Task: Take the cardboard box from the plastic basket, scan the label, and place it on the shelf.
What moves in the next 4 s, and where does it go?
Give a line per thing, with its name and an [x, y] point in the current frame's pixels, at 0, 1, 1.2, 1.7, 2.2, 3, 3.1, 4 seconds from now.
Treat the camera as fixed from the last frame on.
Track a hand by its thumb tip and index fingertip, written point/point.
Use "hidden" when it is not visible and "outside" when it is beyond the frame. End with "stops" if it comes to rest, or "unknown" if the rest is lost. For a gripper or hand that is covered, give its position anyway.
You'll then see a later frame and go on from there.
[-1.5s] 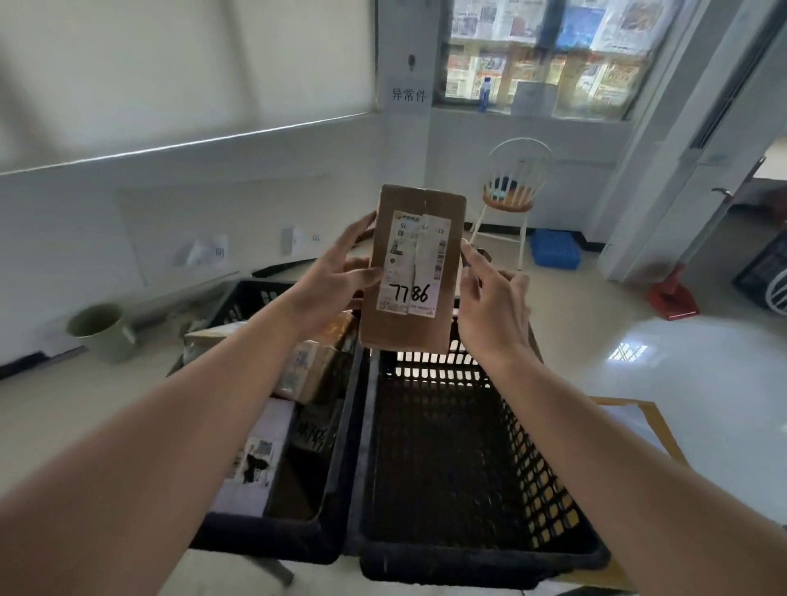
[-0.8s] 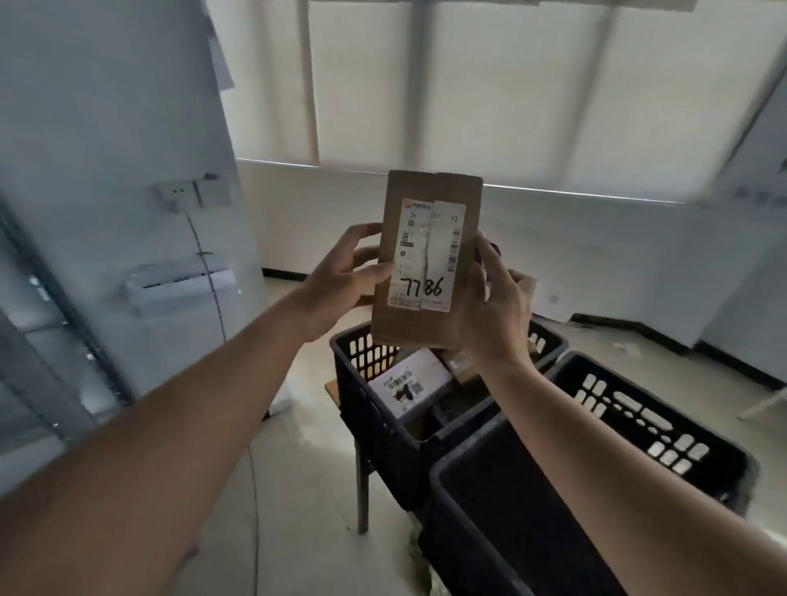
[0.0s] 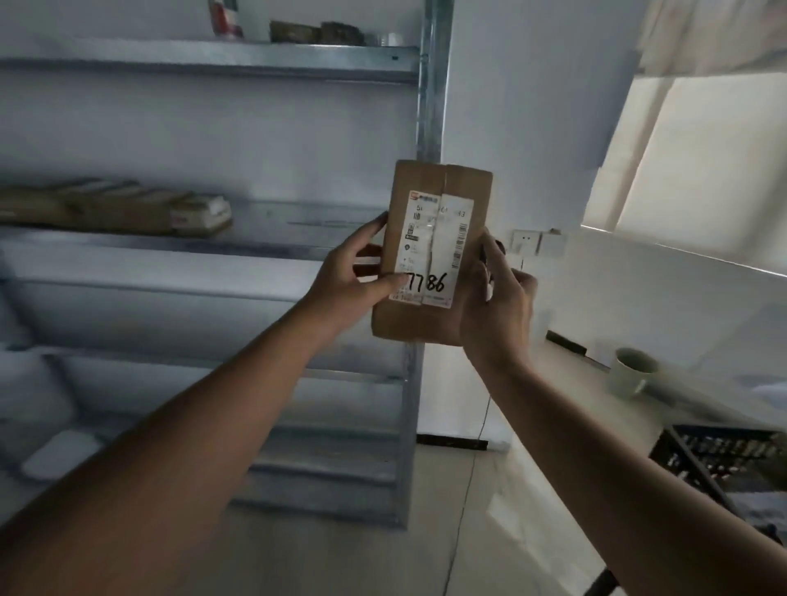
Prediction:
brown cardboard box marked 7786: [432, 252] [227, 177] [227, 175] [232, 189] [238, 202] [239, 211] [239, 211] [211, 198]
small black handheld barcode scanner: [496, 249] hidden hidden [279, 229] [290, 229] [293, 234] [296, 234] [284, 210]
left hand: [408, 275]/[392, 215] [220, 186]/[215, 166] [221, 178]/[222, 167] [235, 182]/[228, 189] [239, 190]/[231, 196] [236, 197]/[236, 196] [236, 197]/[236, 196] [259, 203]/[276, 209]
right hand: [476, 258]/[488, 226] [262, 177]/[266, 160] [261, 175]/[264, 161] [266, 186]/[265, 181] [267, 193]/[268, 200] [271, 209]/[273, 210] [276, 212]/[275, 207] [278, 215]/[290, 207]

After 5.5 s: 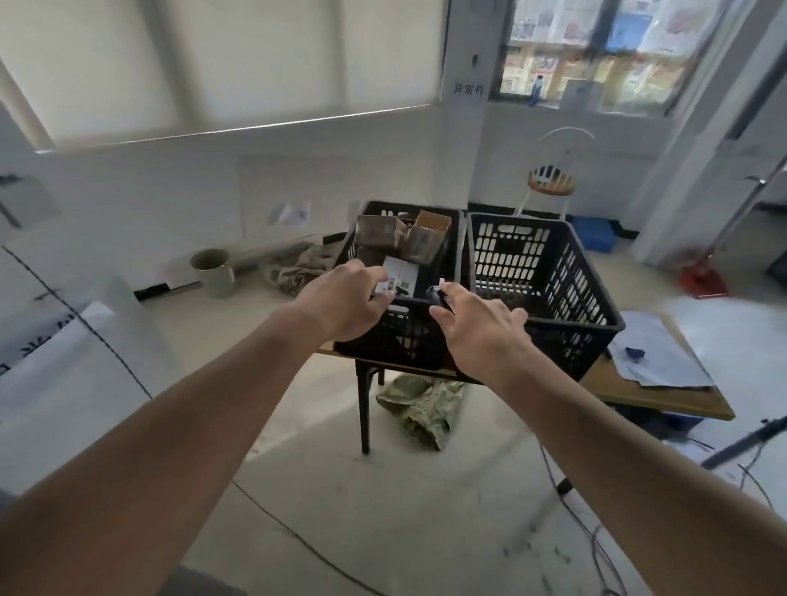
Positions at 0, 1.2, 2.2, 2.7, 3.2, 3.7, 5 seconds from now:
white and black box with barcode: [397, 278] [395, 289] [406, 249] [407, 218] [399, 191] [391, 178] [360, 112]
small black handheld barcode scanner: [439, 296] [421, 259] [428, 243] [433, 224] [439, 203] [430, 204] hidden
left hand: [393, 289]/[387, 274] [395, 294]/[380, 282] [399, 241]/[395, 236] [395, 209]/[395, 202] [389, 177]/[387, 173] [383, 167]/[380, 160] [345, 144]/[334, 107]
right hand: [434, 299]/[441, 281] [420, 257]/[418, 253] [431, 239]/[424, 241] [436, 219]/[427, 222] [438, 202]/[431, 203] [430, 203]/[423, 205] [386, 120]/[387, 95]

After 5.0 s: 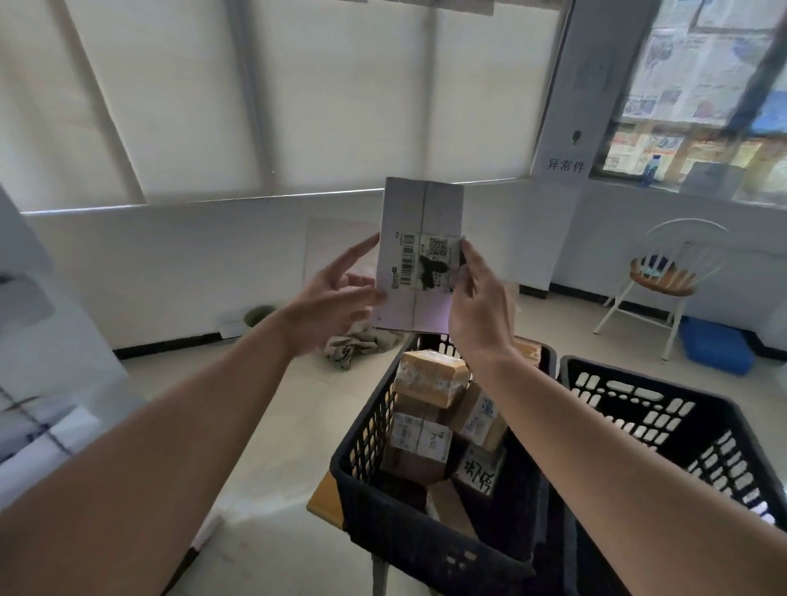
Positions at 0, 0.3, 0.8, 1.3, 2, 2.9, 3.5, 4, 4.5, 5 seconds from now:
white and black box with barcode: [419, 254] [393, 266] outside hidden hidden hidden hidden hidden hidden hidden
small black handheld barcode scanner: hidden [457, 260] [217, 402] hidden hidden hidden hidden hidden hidden hidden
left hand: [387, 302]/[382, 243] [376, 315]/[341, 247] outside unknown
right hand: [459, 267]/[466, 231] [445, 272]/[443, 234] [197, 454]/[153, 364] unknown

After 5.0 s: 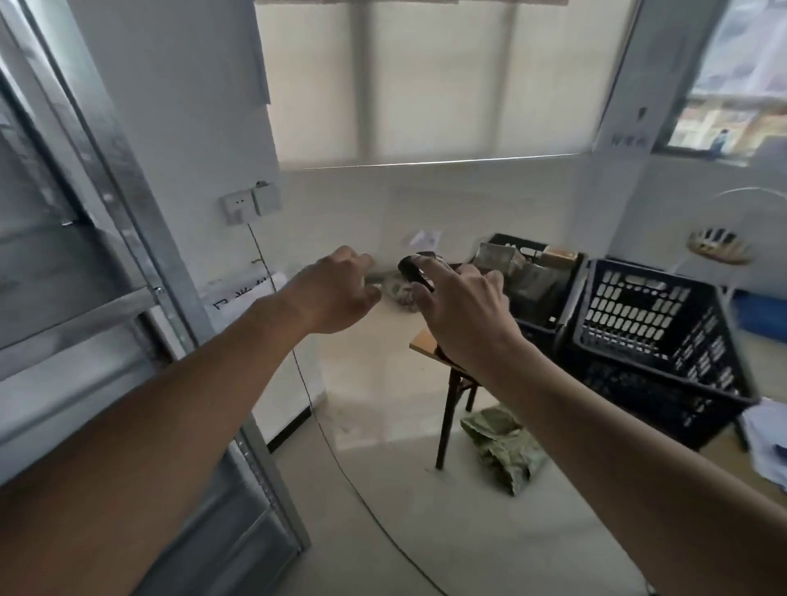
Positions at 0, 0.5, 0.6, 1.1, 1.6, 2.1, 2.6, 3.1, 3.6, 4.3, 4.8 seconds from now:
brown cardboard box with white shipping label: [497, 261] [497, 261] [497, 261] [497, 261] [502, 261] [504, 263] [520, 241] [518, 220] [517, 195] [498, 160] [472, 153]
small black handheld barcode scanner: [417, 269] [509, 253] [514, 254] [534, 251] [538, 248] [542, 245] [550, 248] [546, 223] [547, 198] [524, 163] [504, 133]
left hand: [378, 285]/[371, 265] [475, 262]/[474, 246] [483, 259]/[484, 244] [507, 254]/[503, 243] [502, 236]/[483, 243] [506, 257]/[496, 257] [512, 248]/[509, 223] [504, 233]/[510, 203] [500, 215]/[501, 182] [487, 172]/[476, 155] [466, 175]/[451, 156]
right hand: [416, 281]/[415, 251] [501, 260]/[509, 243] [508, 260]/[517, 245] [533, 254]/[537, 246] [539, 250]/[540, 244] [543, 248]/[544, 242] [550, 247]/[546, 245] [550, 222]/[543, 222] [549, 196]/[548, 191] [522, 155]/[520, 141] [503, 149]/[500, 127]

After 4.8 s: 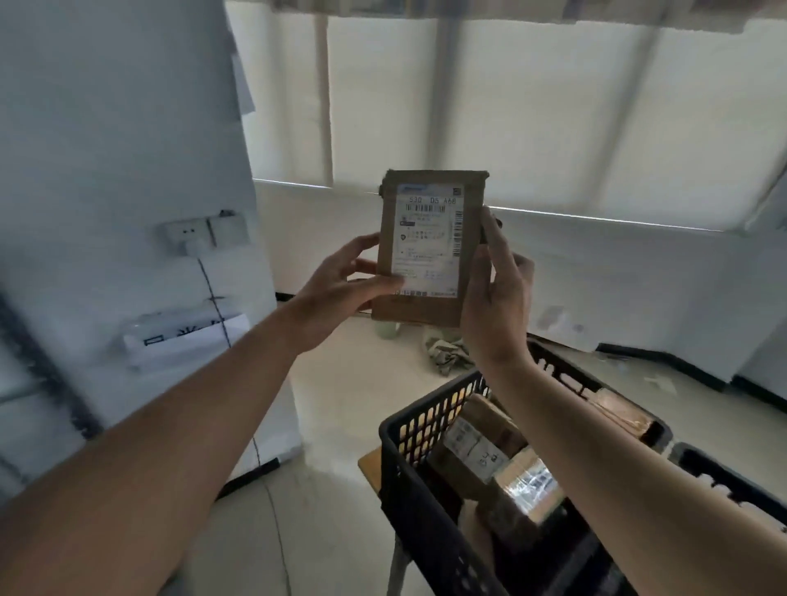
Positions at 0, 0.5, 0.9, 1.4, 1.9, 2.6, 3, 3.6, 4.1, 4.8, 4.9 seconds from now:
brown cardboard box with white shipping label: [429, 248] outside hidden hidden outside outside outside outside outside hidden hidden
small black handheld barcode scanner: [496, 224] [133, 223] outside outside outside outside outside outside outside [379, 589] [434, 570]
left hand: [401, 287]/[396, 243] [7, 401]/outside unknown
right hand: [488, 253]/[491, 211] [128, 275]/[114, 208] outside outside outside outside outside outside outside outside/[405, 540] [420, 590]/[458, 531]

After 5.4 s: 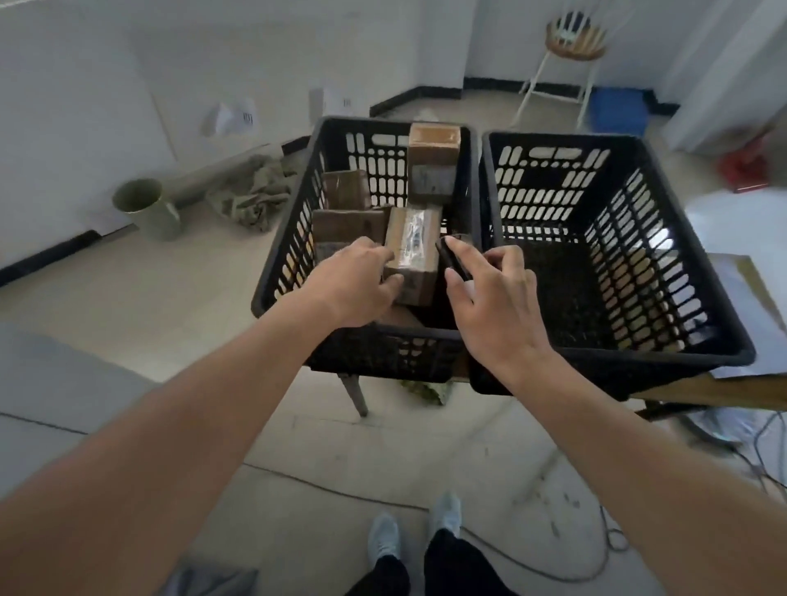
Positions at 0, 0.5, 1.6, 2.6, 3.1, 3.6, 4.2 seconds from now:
brown cardboard box with shiny tape: [412, 252] [416, 246] [397, 166] [401, 257] [373, 294] [380, 183] [348, 94]
small black handheld barcode scanner: [453, 258] [468, 208] [461, 168] [459, 185] [450, 185] [441, 146] [408, 130]
left hand: [403, 274]/[391, 250] [442, 263]/[419, 233] [388, 223]/[368, 150] [408, 220]/[397, 205] [399, 254]/[386, 254] [372, 166]/[343, 154] [318, 125]/[279, 80]
right hand: [451, 271]/[454, 234] [466, 214]/[466, 187] [457, 178]/[461, 147] [456, 194]/[459, 168] [447, 194]/[450, 168] [440, 146]/[440, 122] [406, 126]/[398, 107]

